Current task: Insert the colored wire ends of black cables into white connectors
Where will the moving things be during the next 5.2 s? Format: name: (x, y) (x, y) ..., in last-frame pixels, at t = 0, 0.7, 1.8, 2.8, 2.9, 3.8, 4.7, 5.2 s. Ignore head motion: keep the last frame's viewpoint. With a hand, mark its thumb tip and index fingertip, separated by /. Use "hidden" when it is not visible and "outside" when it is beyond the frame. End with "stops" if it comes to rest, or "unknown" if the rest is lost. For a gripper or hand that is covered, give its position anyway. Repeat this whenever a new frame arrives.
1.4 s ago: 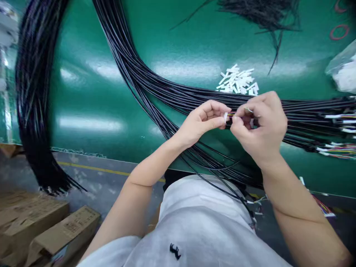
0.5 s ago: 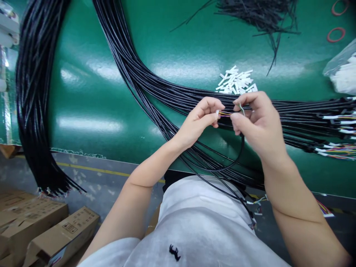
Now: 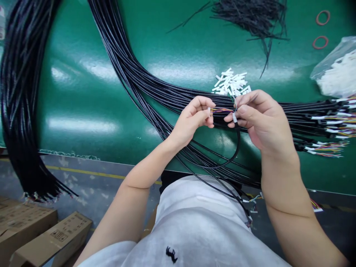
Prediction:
black cable with colored wire ends: (237, 151) (235, 155) (235, 158) (237, 150) (237, 150) (235, 159) stops
white connector: (210, 112) (218, 109) (218, 116) (212, 111) (212, 111) hidden (219, 114) (219, 116)
left hand: (213, 111)/(212, 107) (221, 116)/(220, 116) (225, 118)/(220, 112) (219, 107)/(212, 107) (220, 107)/(212, 107) (225, 121)/(218, 118) (225, 115)/(222, 110) (226, 120)/(219, 113)
right hand: (233, 107)/(240, 107) (223, 122)/(224, 122) (227, 119)/(226, 123) (234, 104)/(235, 111) (237, 101)/(237, 109) (222, 122)/(224, 120) (225, 119)/(228, 122) (225, 119)/(226, 124)

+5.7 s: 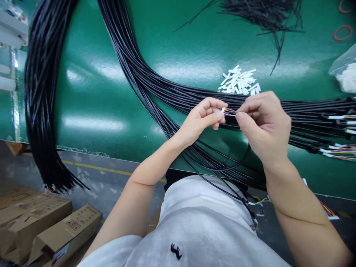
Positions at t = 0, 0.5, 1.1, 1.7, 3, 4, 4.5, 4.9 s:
black cable with colored wire ends: (245, 155) (241, 158) (242, 159) (242, 160) (275, 182) (261, 179) (261, 201) (261, 201)
white connector: (223, 111) (224, 112) (225, 114) (225, 118) (303, 220) stops
black cable with colored wire ends: hidden hidden hidden hidden hidden (264, 114) outside outside
left hand: (231, 110)/(224, 107) (232, 115)/(227, 108) (231, 118)/(227, 110) (233, 123)/(225, 115) (226, 134)/(230, 128) (210, 112)/(208, 110) unknown
right hand: (237, 112)/(238, 117) (230, 119)/(231, 122) (234, 120)/(232, 123) (230, 122)/(228, 125) (303, 196)/(308, 196) (244, 170)/(236, 160) outside unknown

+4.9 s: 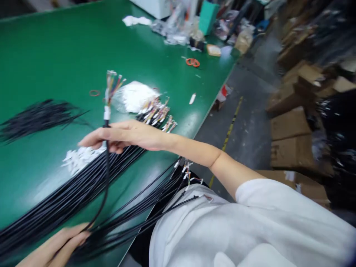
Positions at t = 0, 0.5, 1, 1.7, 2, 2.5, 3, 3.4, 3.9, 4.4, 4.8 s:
black cable with colored wire ends: (107, 174) (124, 203) (119, 204) (118, 196) (127, 190) (129, 187) (126, 184) (129, 192) (124, 197) stops
white connector: hidden hidden hidden hidden hidden hidden (75, 168) (88, 186) (92, 190) stops
right hand: (97, 144)/(90, 145) (101, 198)/(116, 197) (81, 204)/(87, 199) (87, 197)/(98, 190) (93, 189)/(100, 186) (98, 178)/(100, 179) (92, 172)/(92, 173) (98, 177)/(99, 178) (103, 180)/(104, 184) (108, 177)/(106, 183) (109, 176)/(107, 182)

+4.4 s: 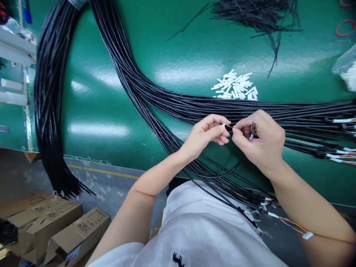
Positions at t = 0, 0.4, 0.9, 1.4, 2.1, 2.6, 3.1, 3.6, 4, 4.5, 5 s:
black cable with colored wire ends: (236, 166) (235, 163) (236, 164) (236, 163) (240, 156) (240, 156) (239, 157) (238, 159) (237, 158) (237, 166) (235, 167)
left hand: (230, 126)/(230, 124) (235, 128)/(229, 124) (238, 129)/(226, 126) (235, 126)/(225, 124) (228, 118)/(218, 121) (229, 117)/(217, 121) (229, 118)/(218, 121) (229, 118)/(219, 122) (229, 116)/(218, 120) (234, 128)/(230, 125) (233, 126)/(227, 127)
right hand: (237, 128)/(237, 134) (237, 127)/(235, 132) (237, 126)/(233, 132) (234, 127)/(234, 129) (246, 113)/(244, 115) (247, 114)/(249, 119) (244, 118)/(249, 121) (237, 124)/(246, 123) (243, 123)/(247, 124) (236, 128)/(234, 129) (236, 130)/(234, 132)

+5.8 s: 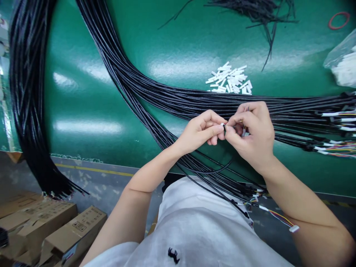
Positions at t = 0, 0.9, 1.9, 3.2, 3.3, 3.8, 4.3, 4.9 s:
black cable with colored wire ends: (230, 162) (233, 152) (231, 152) (232, 153) (232, 155) (229, 161) (229, 160) (230, 158)
white connector: (222, 125) (214, 114) (211, 111) (213, 113) (215, 114) (216, 118) hidden hidden
left hand: (232, 125)/(223, 124) (222, 112)/(217, 113) (220, 109)/(214, 110) (223, 111)/(216, 113) (223, 112)/(216, 114) (224, 117)/(218, 114) (232, 130)/(223, 124) (232, 130)/(224, 124)
right hand: (228, 125)/(228, 128) (246, 104)/(241, 110) (234, 111)/(241, 114) (237, 116)/(240, 116) (238, 120)/(239, 122) (228, 128)/(228, 135) (226, 128)/(227, 131) (224, 125)/(227, 124)

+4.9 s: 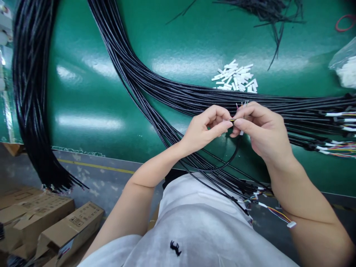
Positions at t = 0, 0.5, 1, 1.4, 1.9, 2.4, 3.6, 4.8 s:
left hand: (238, 127)/(229, 121) (240, 127)/(229, 125) (235, 125)/(230, 120) (235, 128)/(228, 122) (238, 121)/(223, 124) (235, 119)/(227, 115) (239, 129)/(224, 122) (235, 122)/(230, 114)

